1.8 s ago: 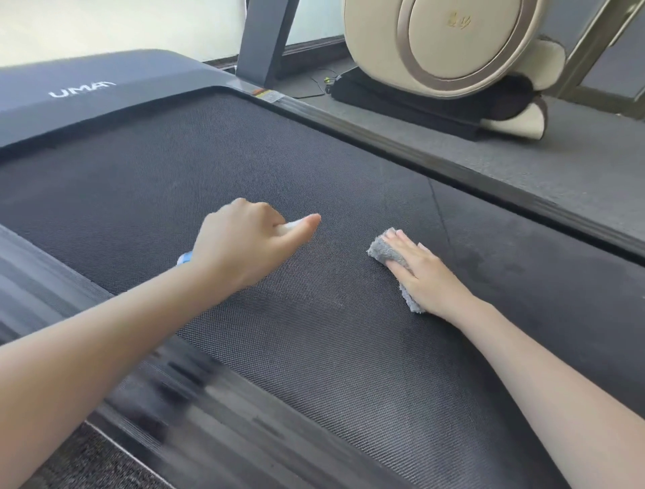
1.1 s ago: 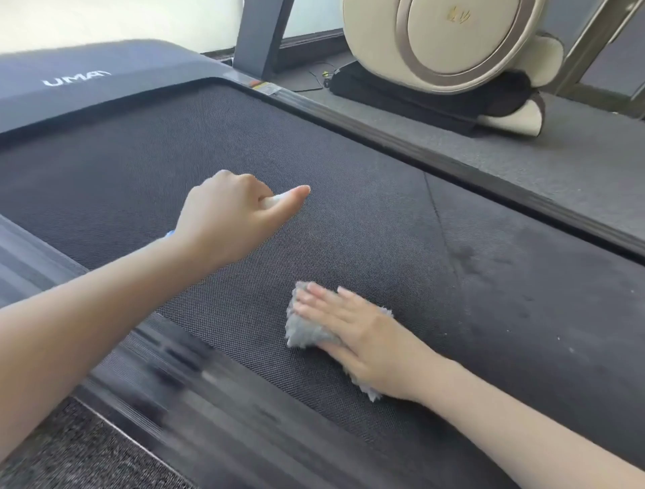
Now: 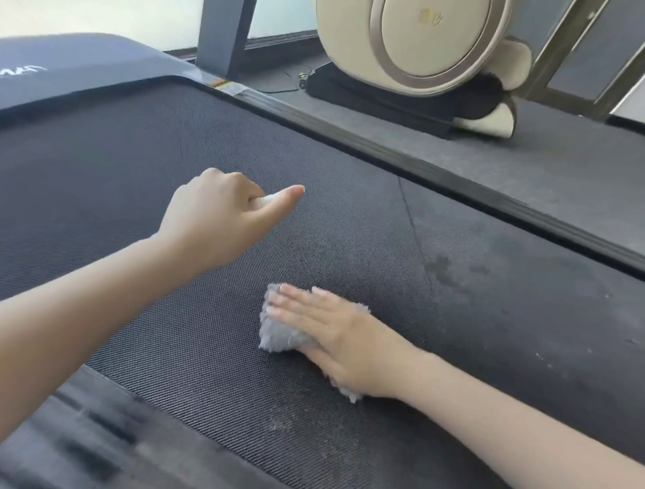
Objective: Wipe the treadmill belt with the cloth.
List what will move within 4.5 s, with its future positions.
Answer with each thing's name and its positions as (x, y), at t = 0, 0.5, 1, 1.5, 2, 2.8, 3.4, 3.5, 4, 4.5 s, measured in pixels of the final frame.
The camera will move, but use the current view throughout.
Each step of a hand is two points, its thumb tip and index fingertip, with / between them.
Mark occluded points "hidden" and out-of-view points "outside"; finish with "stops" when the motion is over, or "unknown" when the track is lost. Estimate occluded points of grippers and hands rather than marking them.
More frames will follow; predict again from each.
grey cleaning cloth: (297, 331) (403, 214) (436, 213) (428, 330) (560, 400) outside outside outside outside (570, 415)
small white and blue spray bottle: (228, 214) (270, 200) (284, 206) (320, 241) (364, 326) (407, 393) (443, 305) (449, 282) (473, 227) (471, 226)
left hand: (300, 190)/(235, 224) (335, 181)/(273, 211) (352, 189)/(285, 217) (403, 226)/(322, 250) (469, 348)/(368, 334) (504, 417)/(412, 393) (533, 303)/(459, 312) (530, 276)/(470, 290) (537, 216)/(493, 232) (530, 214)/(477, 239)
right hand: (297, 339)/(271, 302) (399, 211)/(397, 189) (433, 208)/(435, 191) (415, 333)/(403, 289) (553, 392)/(549, 349) outside outside/(644, 386) outside (628, 432)/(642, 387) (556, 414)/(529, 363)

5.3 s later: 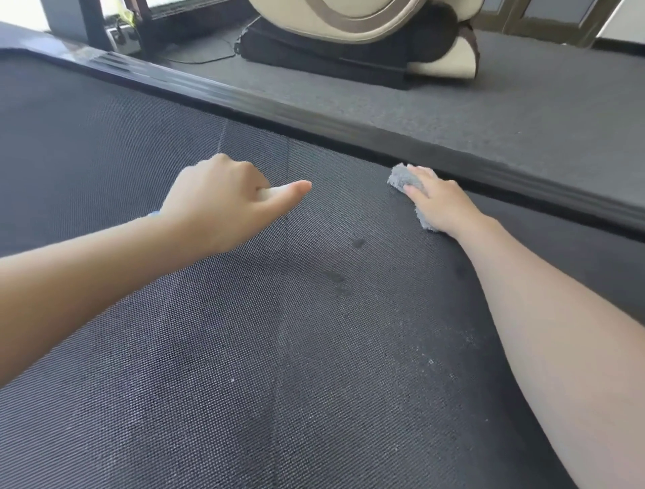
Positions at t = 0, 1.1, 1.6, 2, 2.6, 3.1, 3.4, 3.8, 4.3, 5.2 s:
grey cleaning cloth: (411, 190) outside (294, 354) (312, 268) outside (415, 289) (411, 298) outside outside outside
small white and blue spray bottle: (225, 205) (139, 274) (68, 321) (50, 325) (85, 327) (95, 353) (41, 334) (112, 343) (230, 359) (355, 475)
left hand: (308, 183)/(238, 212) (272, 228)/(161, 276) (228, 274)/(97, 323) (211, 276)/(76, 323) (218, 312)/(144, 318) (272, 318)/(145, 335) (211, 297)/(107, 315) (267, 338)/(162, 335) (405, 365)/(273, 337) (492, 443)/(376, 452)
right hand: (407, 184)/(409, 163) outside (281, 356)/(264, 303) (292, 263)/(299, 225) outside (411, 288)/(406, 252) (399, 295)/(401, 256) outside outside outside/(639, 439)

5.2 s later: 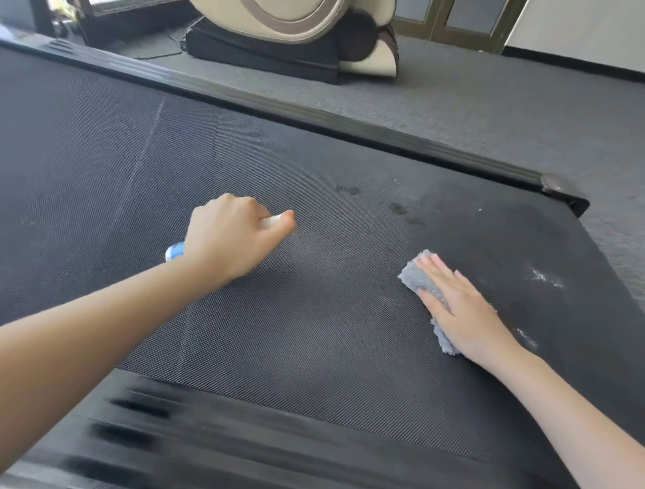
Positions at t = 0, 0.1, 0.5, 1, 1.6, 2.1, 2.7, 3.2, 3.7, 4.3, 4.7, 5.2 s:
grey cleaning cloth: (429, 292) (430, 292) (432, 292) (432, 288) (432, 289) (387, 190) (366, 169) (293, 300) (315, 273) (370, 160) (344, 202) (319, 379)
small white and blue spray bottle: (227, 236) (234, 222) (271, 186) (307, 161) (345, 145) (302, 150) (290, 147) (264, 153) (243, 160) (255, 161) (255, 157) (239, 180)
left hand: (292, 213)/(244, 237) (300, 195)/(249, 223) (329, 160)/(293, 189) (354, 140)/(324, 165) (395, 124)/(362, 149) (350, 129)/(308, 160) (342, 128)/(295, 159) (323, 128)/(271, 165) (304, 136)/(254, 175) (312, 139)/(259, 174) (320, 130)/(264, 172) (314, 146)/(253, 197)
right hand: (420, 287)/(412, 252) (419, 287)/(413, 252) (417, 289)/(416, 250) (416, 287)/(412, 251) (417, 280)/(406, 257) (383, 188)/(376, 167) (361, 161)/(362, 146) (291, 311)/(269, 284) (321, 276)/(292, 256) (366, 155)/(368, 141) (339, 202)/(332, 177) (324, 397)/(284, 365)

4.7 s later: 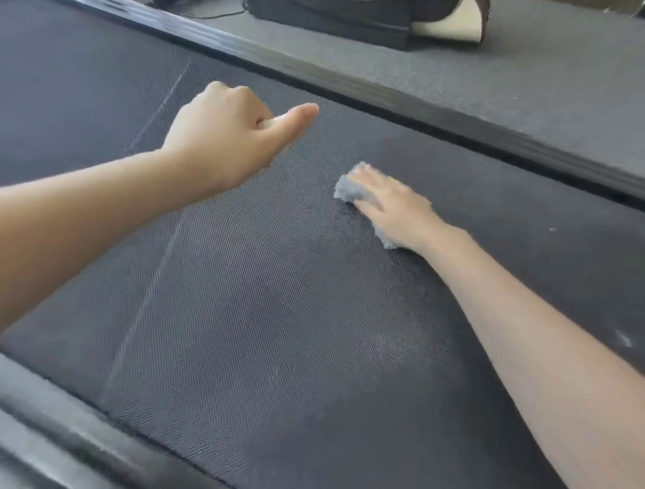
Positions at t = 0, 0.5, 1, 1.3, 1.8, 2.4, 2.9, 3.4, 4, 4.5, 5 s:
grey cleaning cloth: (363, 200) (264, 433) (408, 268) (416, 245) (375, 380) (400, 475) (591, 426) (634, 432) (641, 433) outside outside
small white and blue spray bottle: (232, 136) (189, 168) (174, 188) (189, 241) (271, 222) (313, 266) (383, 390) (420, 396) (484, 259) (500, 204) (513, 179)
left hand: (315, 106)/(253, 155) (286, 129)/(222, 189) (284, 153)/(212, 222) (321, 242)/(205, 253) (394, 224)/(285, 234) (437, 278)/(329, 270) (542, 425)/(381, 377) (551, 401)/(430, 389) (601, 246)/(505, 268) (599, 186)/(528, 207) (602, 163)/(534, 188)
right hand: (354, 198)/(353, 166) (263, 461)/(227, 405) (403, 268)/(389, 231) (413, 242)/(405, 210) (363, 390)/(350, 334) outside/(366, 423) (574, 422)/(563, 362) (619, 423)/(608, 365) (613, 425)/(615, 367) (633, 435)/(610, 365) (633, 427)/(596, 364)

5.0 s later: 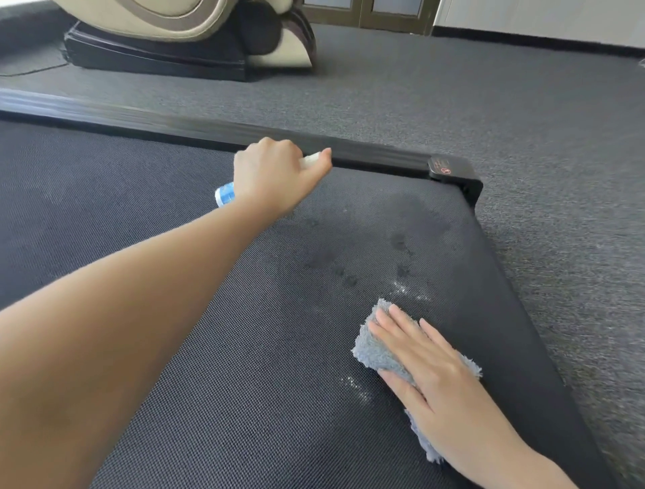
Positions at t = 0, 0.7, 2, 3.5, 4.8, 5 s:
grey cleaning cloth: (399, 363) (335, 199) outside outside (454, 346) (455, 349)
small white and blue spray bottle: (270, 176) (229, 185) (101, 269) (175, 337) (223, 392) (254, 378)
left hand: (328, 148)/(294, 180) (288, 163)/(238, 189) (188, 221)/(147, 269) (282, 265)/(231, 337) (347, 356)/(252, 391) (373, 336)/(287, 378)
right hand: (380, 365)/(365, 319) (329, 195)/(324, 174) outside outside (445, 345)/(429, 302) (444, 348)/(426, 306)

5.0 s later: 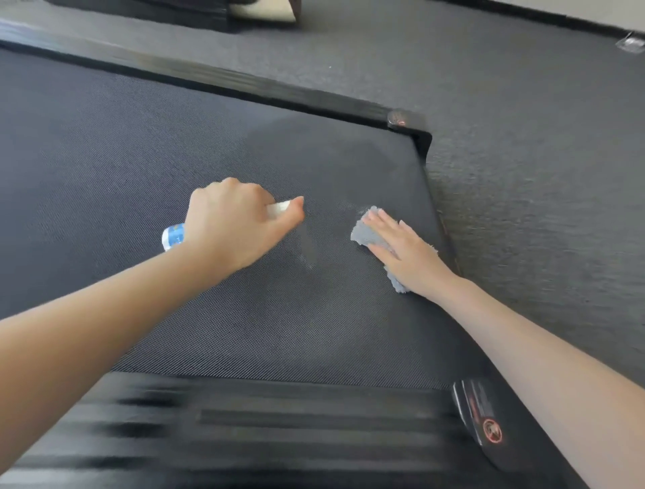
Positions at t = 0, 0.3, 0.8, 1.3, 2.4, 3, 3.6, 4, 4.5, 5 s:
grey cleaning cloth: (380, 243) (382, 252) (392, 265) (394, 264) (387, 262) (394, 262) (396, 240) (399, 250) (414, 316) (336, 232)
small white and blue spray bottle: (228, 223) (224, 229) (278, 205) (320, 184) (368, 127) (355, 164) (325, 270) (315, 268) (239, 232) (198, 225)
left hand: (307, 200)/(251, 230) (299, 200)/(244, 233) (345, 181)/(295, 209) (372, 163)/(339, 185) (412, 110)/(384, 127) (406, 159)/(365, 171) (387, 268)/(339, 280) (380, 262)/(326, 276) (311, 202)/(250, 234) (275, 187)/(209, 224)
right hand: (372, 241)/(363, 214) (373, 252)/(360, 222) (381, 270)/(367, 237) (384, 267)/(367, 235) (382, 258)/(363, 241) (383, 265)/(366, 237) (390, 243)/(378, 216) (387, 253)/(377, 221) (409, 323)/(382, 292) (324, 226)/(318, 198)

